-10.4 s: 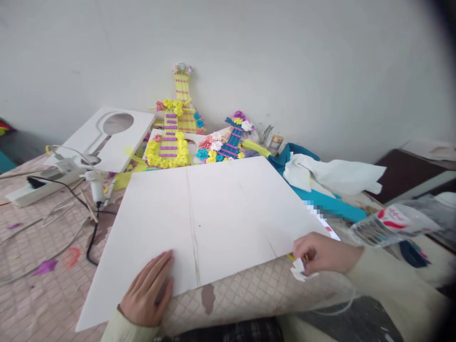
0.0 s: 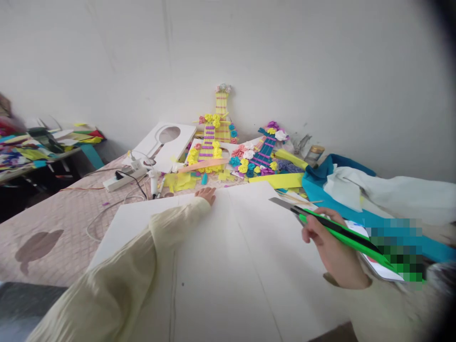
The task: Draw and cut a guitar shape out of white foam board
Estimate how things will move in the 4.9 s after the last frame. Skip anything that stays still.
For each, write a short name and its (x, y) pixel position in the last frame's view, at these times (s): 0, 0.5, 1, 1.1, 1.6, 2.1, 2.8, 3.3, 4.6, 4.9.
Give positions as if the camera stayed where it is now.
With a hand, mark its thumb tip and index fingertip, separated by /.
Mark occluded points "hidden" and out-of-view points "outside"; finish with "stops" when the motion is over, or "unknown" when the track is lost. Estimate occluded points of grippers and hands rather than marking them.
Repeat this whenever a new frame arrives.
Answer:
large white foam board: (210, 266) (208, 267) (208, 257) stops
green utility knife: (342, 235) (304, 197) (248, 206) (247, 207) (243, 210) (242, 211) (243, 210) (242, 210) (306, 204) (313, 196)
left hand: (213, 197)/(217, 191) (217, 200)/(220, 196) (220, 201)/(226, 195) (220, 201)/(225, 195) (220, 200)/(225, 196) (221, 201)/(225, 195) (221, 200)/(225, 195) (221, 200)/(225, 195) (218, 198)/(221, 193) (218, 198)/(221, 193)
right hand: (310, 217)/(316, 212) (273, 186)/(272, 186) (235, 199)/(236, 195) (235, 199)/(235, 195) (233, 203)/(231, 197) (233, 203)/(231, 197) (233, 204)/(232, 196) (232, 203)/(232, 197) (308, 211)/(311, 211) (313, 204)/(316, 203)

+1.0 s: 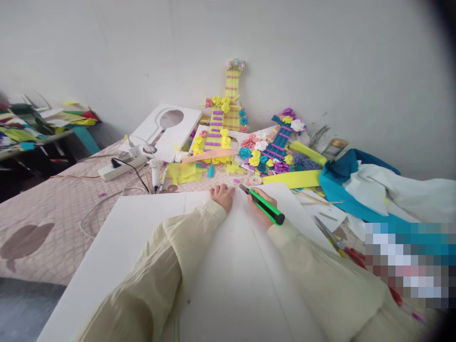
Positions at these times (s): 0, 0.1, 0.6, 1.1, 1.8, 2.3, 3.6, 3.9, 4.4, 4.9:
green utility knife: (264, 205) (262, 206) (257, 209) (256, 209) (256, 209) (256, 209) (325, 204) (334, 196) (327, 197) (345, 187)
folded white paper sheet: (329, 219) (329, 219) (329, 219) (329, 219) (329, 219) (329, 219) (329, 219) (329, 219) (326, 213) (330, 205)
right hand: (250, 196)/(249, 191) (249, 197)/(248, 191) (246, 200)/(243, 193) (246, 201)/(244, 193) (245, 201)/(244, 193) (245, 200)/(244, 193) (328, 212)/(330, 212) (333, 204)/(335, 203) (334, 200)/(336, 198) (349, 195)/(352, 196)

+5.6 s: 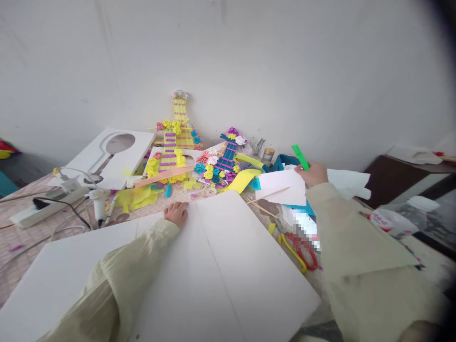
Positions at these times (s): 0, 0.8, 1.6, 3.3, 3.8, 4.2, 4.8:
large white foam board: (177, 277) (168, 274) hidden (167, 299) stops
green utility knife: (301, 159) (340, 180) hidden (247, 199) (269, 183) (228, 194) (210, 221)
folded white paper sheet: (281, 187) (294, 184) (222, 183) (201, 198) stops
left hand: (185, 211)/(188, 205) (179, 198)/(183, 196) unknown
right hand: (296, 169)/(298, 170) (325, 183)/(328, 183) (241, 205)/(240, 205) (246, 207)/(248, 206) (261, 172)/(256, 180) (221, 189)/(221, 194) (203, 219)/(202, 212)

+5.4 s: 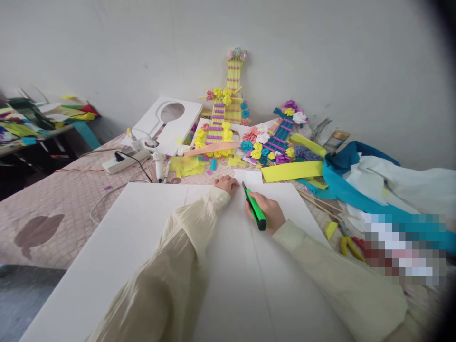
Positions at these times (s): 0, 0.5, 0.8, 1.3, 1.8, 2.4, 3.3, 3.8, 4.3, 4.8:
green utility knife: (255, 208) (251, 211) (253, 210) (252, 214) (256, 223) (263, 240) (272, 273) (280, 301) (291, 334) outside
right hand: (250, 202)/(249, 195) (247, 203)/(246, 198) (248, 204)/(247, 198) (248, 207)/(247, 200) (251, 215)/(250, 205) (255, 228)/(253, 219) (262, 254)/(260, 242) (267, 275)/(264, 259) (273, 298)/(270, 280) (282, 321)/(277, 300)

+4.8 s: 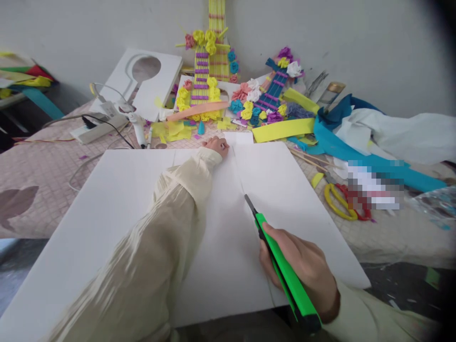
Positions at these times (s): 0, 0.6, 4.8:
green utility knife: (284, 269) (293, 300) outside
right hand: (267, 244)/(264, 228) (279, 280)/(275, 259) outside

